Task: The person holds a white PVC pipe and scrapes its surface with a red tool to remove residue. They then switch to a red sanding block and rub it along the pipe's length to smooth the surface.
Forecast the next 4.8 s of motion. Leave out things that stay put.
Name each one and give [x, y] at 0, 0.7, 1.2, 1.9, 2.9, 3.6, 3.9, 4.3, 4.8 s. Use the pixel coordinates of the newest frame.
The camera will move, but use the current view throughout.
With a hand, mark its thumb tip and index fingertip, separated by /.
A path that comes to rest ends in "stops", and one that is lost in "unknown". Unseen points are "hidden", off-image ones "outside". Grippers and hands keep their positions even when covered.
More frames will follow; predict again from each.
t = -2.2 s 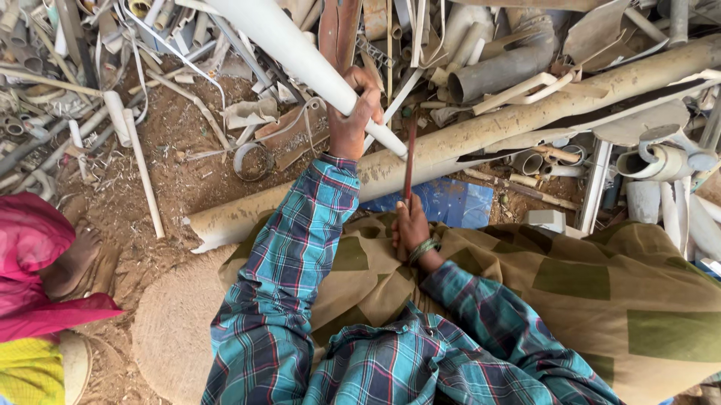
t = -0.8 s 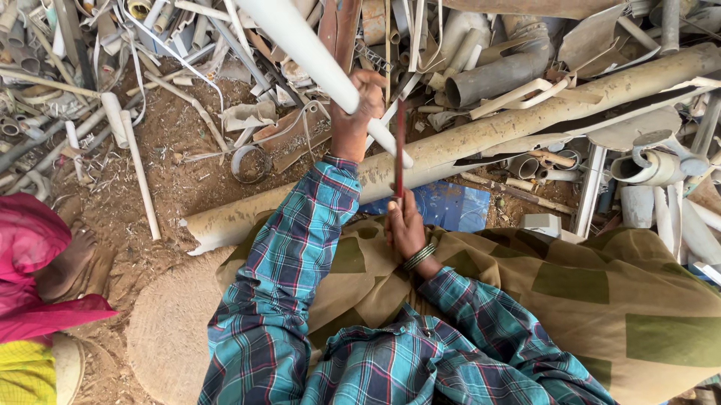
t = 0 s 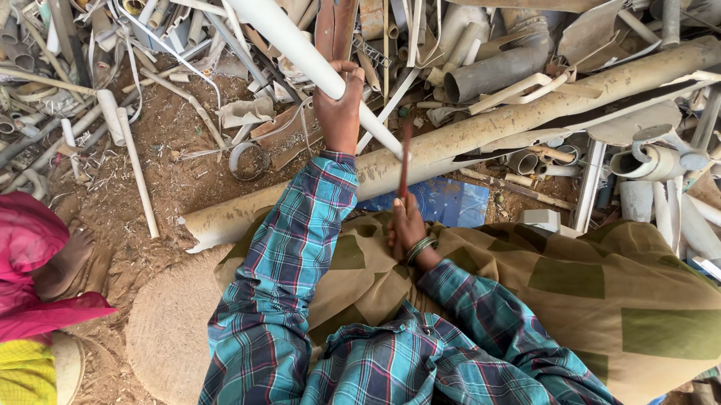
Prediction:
long white PVC pipe: [321, 73] [341, 72] [326, 76] [321, 88] [323, 83] [308, 83] [298, 82] [303, 80] [344, 81]
red scraper blade with wooden handle: [404, 169] [405, 168] [410, 178] [398, 158] [415, 177] [383, 157] [391, 166] [393, 165] [400, 153]
left hand: [361, 70]/[356, 69] [387, 82]/[379, 74] [368, 77]/[363, 75] [369, 87]/[364, 86] [366, 80]/[360, 75] [342, 76]/[338, 76] [340, 75]/[331, 73] [346, 77]/[335, 71] [393, 94]/[389, 88]
right hand: [396, 202]/[396, 198] [399, 203]/[399, 196] [397, 204]/[397, 204] [392, 202]/[392, 188] [398, 204]/[398, 200] [383, 208]/[384, 191] [384, 206]/[386, 194] [385, 206]/[387, 194] [392, 204]/[388, 192]

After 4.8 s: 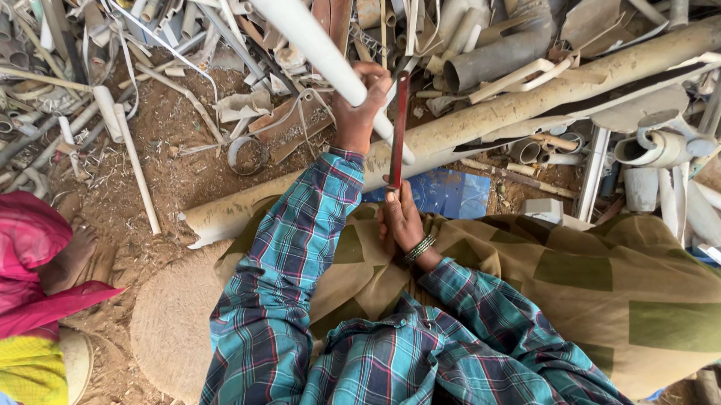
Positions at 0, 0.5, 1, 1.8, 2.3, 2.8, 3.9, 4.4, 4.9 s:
long white PVC pipe: [338, 72] [325, 75] [293, 79] [303, 76] [306, 62] [215, 73] [340, 6] [347, 72] [461, 117]
red scraper blade with wooden handle: [398, 144] [393, 150] [404, 161] [392, 151] [418, 162] [517, 135] [535, 143] [524, 124] [528, 46]
left hand: [388, 83]/[384, 77] [366, 71]/[362, 67] [326, 64]/[325, 66] [340, 66]/[335, 64] [376, 83]/[372, 85] [362, 80]/[376, 83] [454, 60]/[460, 71] [488, 44]/[498, 50] [541, 125]/[573, 112]
right hand: [391, 197]/[387, 184] [388, 196]/[388, 183] [393, 195]/[395, 193] [385, 197]/[383, 185] [405, 182]/[405, 184] [496, 167]/[475, 197] [509, 182]/[514, 178] [481, 127]/[514, 100] [450, 112]/[485, 85]

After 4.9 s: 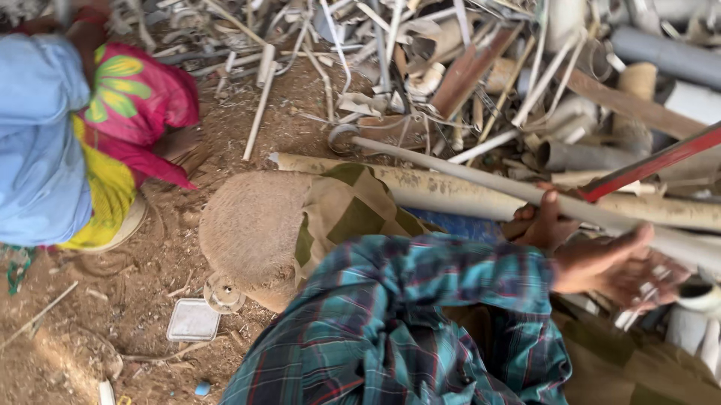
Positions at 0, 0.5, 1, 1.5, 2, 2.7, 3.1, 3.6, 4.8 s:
long white PVC pipe: [552, 202] [509, 176] [478, 143] [493, 168] [494, 184] [491, 196] [487, 200] [484, 205] [492, 199]
red scraper blade with wooden handle: [636, 172] [681, 217] [627, 211] [513, 182] [461, 195] [440, 208] [434, 211] [476, 201] [443, 208]
left hand: [621, 237]/[650, 247] [369, 133]/[374, 114] [383, 179]/[377, 173] [481, 185]/[491, 154] [452, 197]/[463, 206] [454, 204]/[463, 213] [450, 210]/[465, 213] [449, 214]/[460, 208] [448, 210]/[454, 217]
right hand: [549, 191]/[584, 189] [679, 223]/[642, 211] [597, 219]/[588, 215] [504, 207]/[498, 206] [461, 233]/[459, 240] [451, 243]/[453, 250] [452, 242]/[453, 250] [461, 242]/[461, 246] [450, 247]/[454, 249]

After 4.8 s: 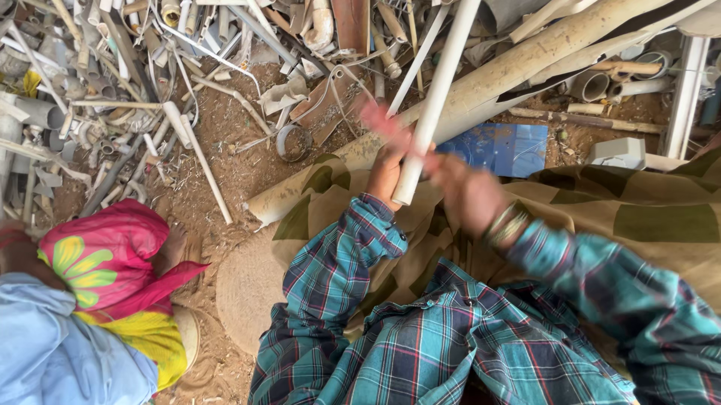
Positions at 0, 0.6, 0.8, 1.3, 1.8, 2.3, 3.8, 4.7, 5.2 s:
red scraper blade with wooden handle: [400, 137] [395, 131] [394, 144] [379, 175] [386, 161] [413, 117] [391, 158] [393, 173] [403, 141]
right hand: [436, 171]/[444, 166] [431, 173]/[435, 165] [429, 177]/[433, 168] [423, 195]/[430, 187] [426, 189]/[433, 183] [436, 162]/[444, 160] [435, 183]/[438, 181] [433, 190]/[438, 184] [439, 173]/[442, 164]

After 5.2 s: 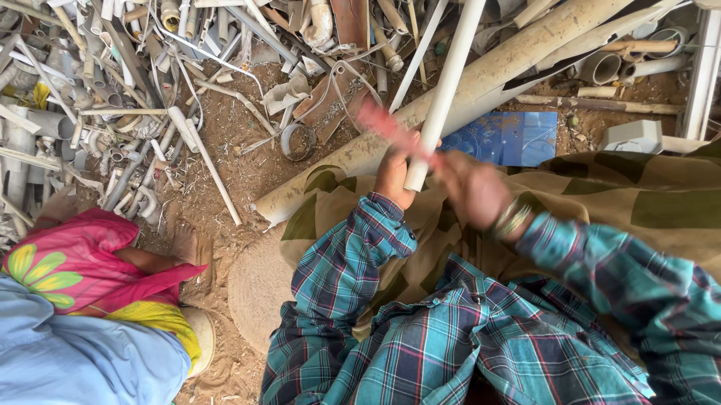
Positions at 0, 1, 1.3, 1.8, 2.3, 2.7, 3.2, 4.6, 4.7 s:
long white PVC pipe: [449, 77] [449, 76] [446, 77] [447, 73] [441, 75] [439, 74] [443, 72] [431, 77] [434, 78]
red scraper blade with wooden handle: [403, 137] [429, 109] [385, 168] [397, 151] [419, 105] [430, 102] [435, 105] [404, 140] [440, 95]
left hand: [413, 136]/[428, 126] [406, 134]/[418, 123] [408, 131]/[422, 114] [411, 133]/[431, 122] [375, 122]/[424, 105] [368, 123]/[422, 106] [369, 122]/[420, 104] [363, 127]/[407, 107] [365, 128]/[412, 108]
right hand: [442, 169]/[444, 159] [451, 150]/[448, 140] [429, 201]/[435, 194] [437, 173]/[443, 171] [446, 151]/[447, 147] [450, 152]/[456, 161] [453, 148]/[449, 146] [441, 174]/[447, 172] [458, 145]/[459, 151]

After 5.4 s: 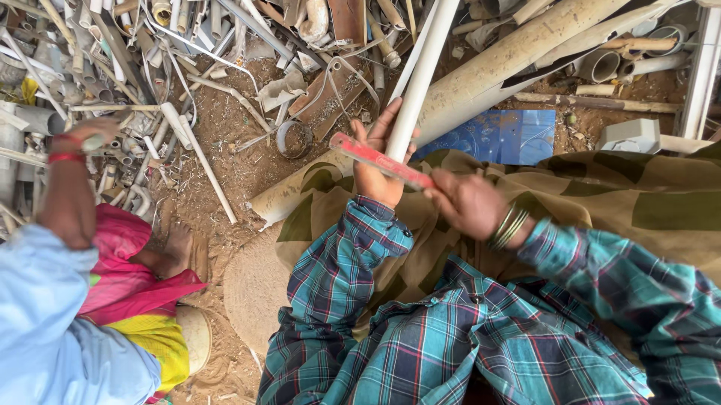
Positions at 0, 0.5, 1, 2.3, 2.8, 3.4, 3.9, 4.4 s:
red scraper blade with wooden handle: [389, 165] [441, 80] [444, 88] [397, 153] [439, 86] [401, 145] [433, 91] [399, 147]
left hand: [348, 119]/[399, 100] [391, 131]/[400, 107] [389, 134]/[402, 102] [364, 130]/[377, 112] [373, 128]/[389, 101] [365, 129]/[382, 107] [371, 129]/[391, 112] [362, 126]/[381, 117]
right hand: [430, 191]/[436, 184] [458, 138]/[458, 147] [461, 136]/[462, 137] [437, 166]/[437, 159] [456, 144]/[459, 144] [439, 164]/[442, 162] [453, 143]/[456, 145] [445, 164]/[441, 152]

